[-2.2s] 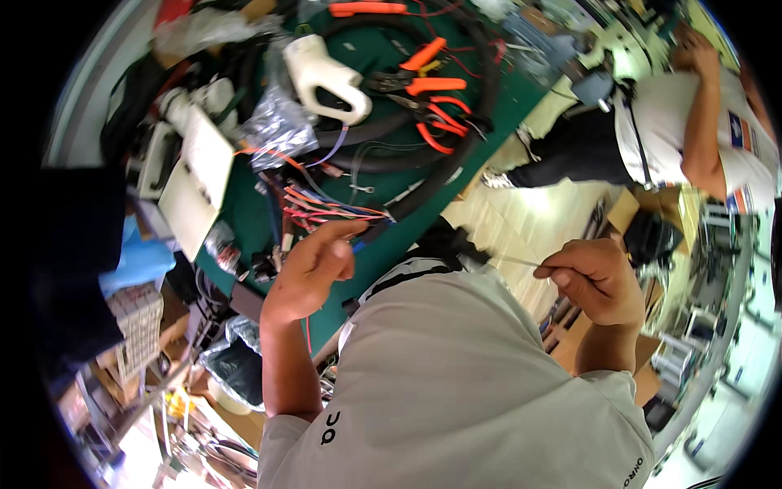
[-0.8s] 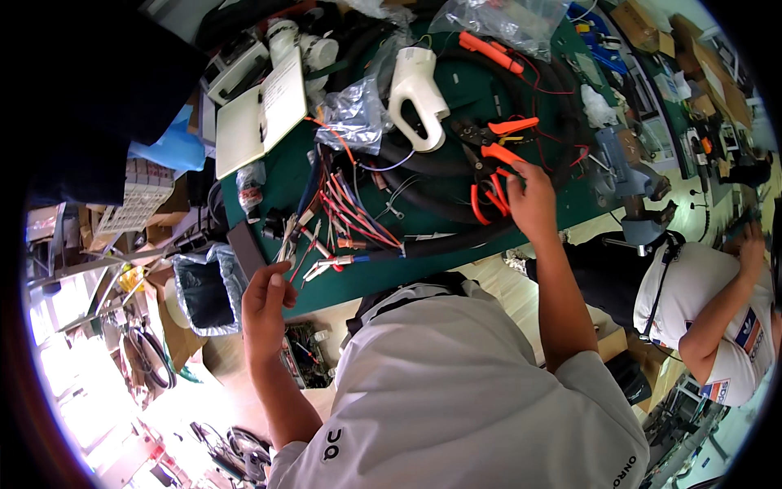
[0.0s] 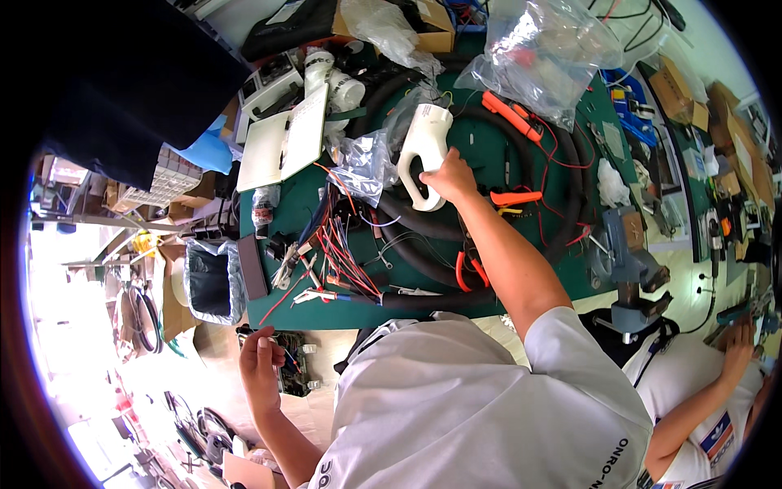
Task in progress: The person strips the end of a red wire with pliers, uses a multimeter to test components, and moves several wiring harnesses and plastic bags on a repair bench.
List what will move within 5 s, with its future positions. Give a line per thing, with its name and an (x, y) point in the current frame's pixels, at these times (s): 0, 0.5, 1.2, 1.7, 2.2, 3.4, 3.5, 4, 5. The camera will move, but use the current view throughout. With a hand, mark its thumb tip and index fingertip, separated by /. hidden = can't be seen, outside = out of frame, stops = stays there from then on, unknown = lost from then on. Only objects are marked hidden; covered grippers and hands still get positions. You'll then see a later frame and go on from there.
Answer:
white plastic charging gun housing: (424, 153) (508, 155) (495, 136) (418, 101) (420, 109) stops
shiny clear zip bag: (362, 165) (362, 165) (362, 165) (362, 165) (362, 165) (440, 132) (442, 133) (428, 149) (428, 149)
green-covered notebook: (282, 141) (282, 141) (282, 141) (282, 141) (282, 141) (282, 141) (282, 141) (272, 137) (263, 95)
left hand: (263, 335)/(273, 329) (272, 319)/(282, 313) (277, 319)/(286, 312) (269, 347)/(278, 340) (280, 332)/(287, 328) (296, 219)/(296, 213) (293, 214)/(289, 205) (291, 150)/(285, 132) (262, 108)/(262, 115)
right hand: (423, 176)/(450, 156) (528, 196)/(518, 158) (505, 161)/(515, 131) (422, 112)/(435, 103) (442, 138)/(462, 121) (463, 131)/(454, 140) (473, 134)/(464, 141) (448, 181)/(453, 176) (309, 171)/(307, 150)

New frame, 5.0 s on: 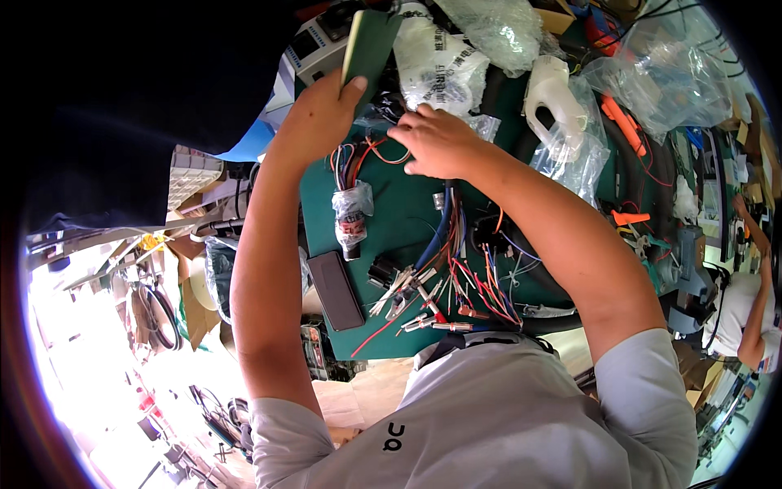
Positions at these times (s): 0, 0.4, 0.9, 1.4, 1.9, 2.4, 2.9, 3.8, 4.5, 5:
green-covered notebook: (364, 59) (363, 47) (364, 47) (352, 44) (360, 48) (376, 103) (393, 114) (395, 127) stops
curved white plastic cover: hidden hidden (428, 126) (437, 89) (484, 90) (667, 175) (617, 385) hidden hidden hidden
left hand: (359, 79)/(347, 89) (367, 70)/(354, 87) (365, 71)/(353, 88) (355, 64)/(347, 82) (364, 69)/(353, 85) (423, 116)/(401, 97) (418, 147)/(395, 117) (367, 356)/(339, 331) (540, 347)/(535, 324) (546, 336)/(541, 314)
right hand: (411, 167)/(404, 138) (420, 128)/(417, 120) (432, 138)/(445, 126) (446, 65)/(477, 66) (548, 66)/(541, 89) (729, 250)/(713, 261) (617, 419)/(607, 416) (673, 269)/(667, 262) (672, 327)/(668, 317) (596, 381)/(591, 374)

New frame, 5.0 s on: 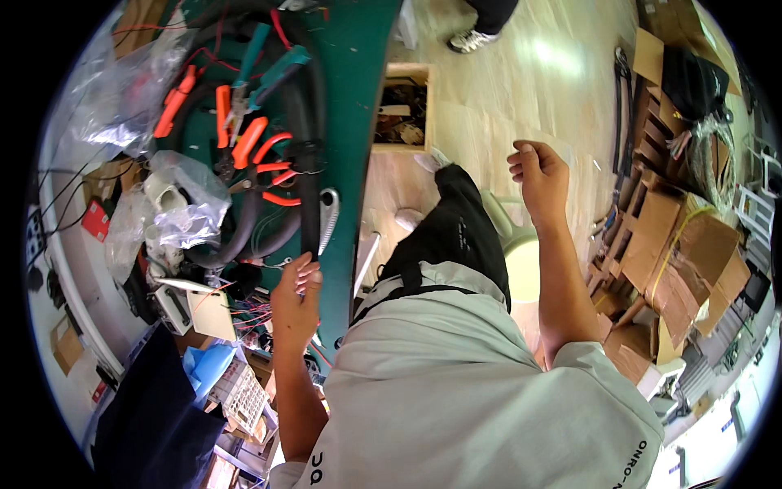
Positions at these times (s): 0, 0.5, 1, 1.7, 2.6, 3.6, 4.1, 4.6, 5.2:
shiny clear zip bag: (189, 204) (189, 204) (189, 204) (189, 204) (202, 165) (160, 159) (179, 153) stops
long crumpled clear plastic bag: hidden hidden hidden hidden (235, 177) (185, 172) hidden hidden hidden
left hand: (318, 272)/(308, 256) (294, 302)/(286, 291) (314, 332)/(306, 324) (304, 337)/(300, 331) (311, 345)/(309, 342) (325, 336)/(325, 333) (306, 334)/(308, 330) (296, 328)/(312, 338) (316, 326)/(330, 335)
right hand: (526, 146)/(514, 146) (400, 68)/(397, 72) (287, 161)/(278, 143) (243, 192)/(219, 172) (207, 156)/(214, 151) (187, 164)/(178, 157) (234, 144)/(223, 140) (303, 120)/(288, 95) (346, 119)/(346, 107)

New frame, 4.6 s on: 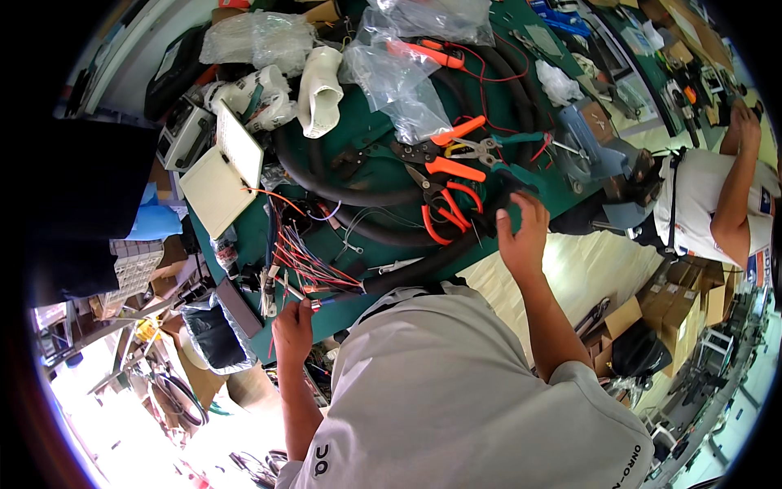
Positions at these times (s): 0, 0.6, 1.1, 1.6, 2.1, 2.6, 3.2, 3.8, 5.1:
silver utility knife: (398, 264) (398, 264) (398, 264) (416, 275) (463, 279) (473, 252) (368, 144) stops
smartphone: (238, 308) (238, 308) (238, 308) (238, 308) (238, 308) (238, 308) (238, 308) (238, 308) (229, 292)
left hand: (305, 300)/(303, 317) (327, 315)/(323, 329) (347, 323)/(343, 335) (354, 331)/(349, 336) (358, 327)/(354, 331) (363, 317)/(357, 321) (355, 339)/(352, 340) (325, 350)/(325, 350) (252, 285)/(218, 286)
right hand: (503, 213)/(516, 195) (501, 229)/(503, 221) (469, 280)/(456, 264) (439, 286)/(425, 272) (476, 294)/(477, 278) (488, 269)/(474, 252) (417, 177)/(411, 150) (450, 234)/(441, 222) (486, 352)/(490, 355)

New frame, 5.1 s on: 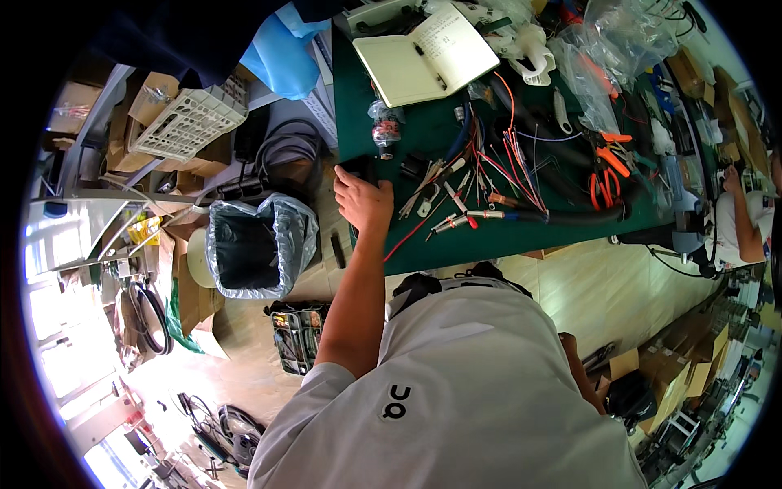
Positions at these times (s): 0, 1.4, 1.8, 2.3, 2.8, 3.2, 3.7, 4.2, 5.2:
smartphone: (359, 175) (361, 196) stops
left hand: (381, 183)/(333, 168) (332, 238)/(336, 236) (340, 234)/(351, 234) (336, 228)/(343, 229) (332, 228)/(338, 226) stops
right hand: (554, 337)/(554, 342) (557, 320)/(554, 324) (550, 321)/(547, 324) (531, 327)/(527, 329) (527, 323)/(523, 327) (521, 321)/(518, 326) (517, 325)/(514, 330) (517, 321)/(515, 326) (519, 327)/(516, 333)

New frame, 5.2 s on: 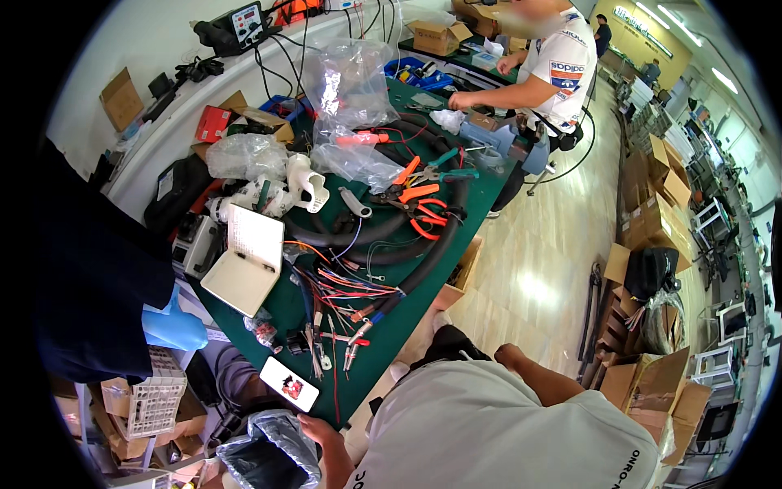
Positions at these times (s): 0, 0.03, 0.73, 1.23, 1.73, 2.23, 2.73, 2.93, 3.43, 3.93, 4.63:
thin green wire: hidden hidden hidden hidden hidden hidden hidden hidden hidden (301, 323) (258, 295)
left hand: (297, 414)/(303, 411) (296, 415)/(303, 411) (352, 451)/(366, 439) (380, 360)/(385, 353) (396, 244)/(390, 244) (290, 290)/(287, 289) (289, 302)/(285, 303) (285, 321)/(281, 321) (320, 341)/(314, 340) (294, 330)/(295, 333) (263, 312)/(260, 317)
right hand: (494, 355)/(498, 359) (494, 355)/(499, 359) (510, 313)/(516, 312) (524, 254)/(528, 259) (517, 282)/(514, 283) (511, 309)/(516, 308) (512, 298)/(516, 298) (517, 300)/(521, 299) (503, 279)/(504, 281) (517, 290)/(520, 288) (513, 292)/(513, 289)

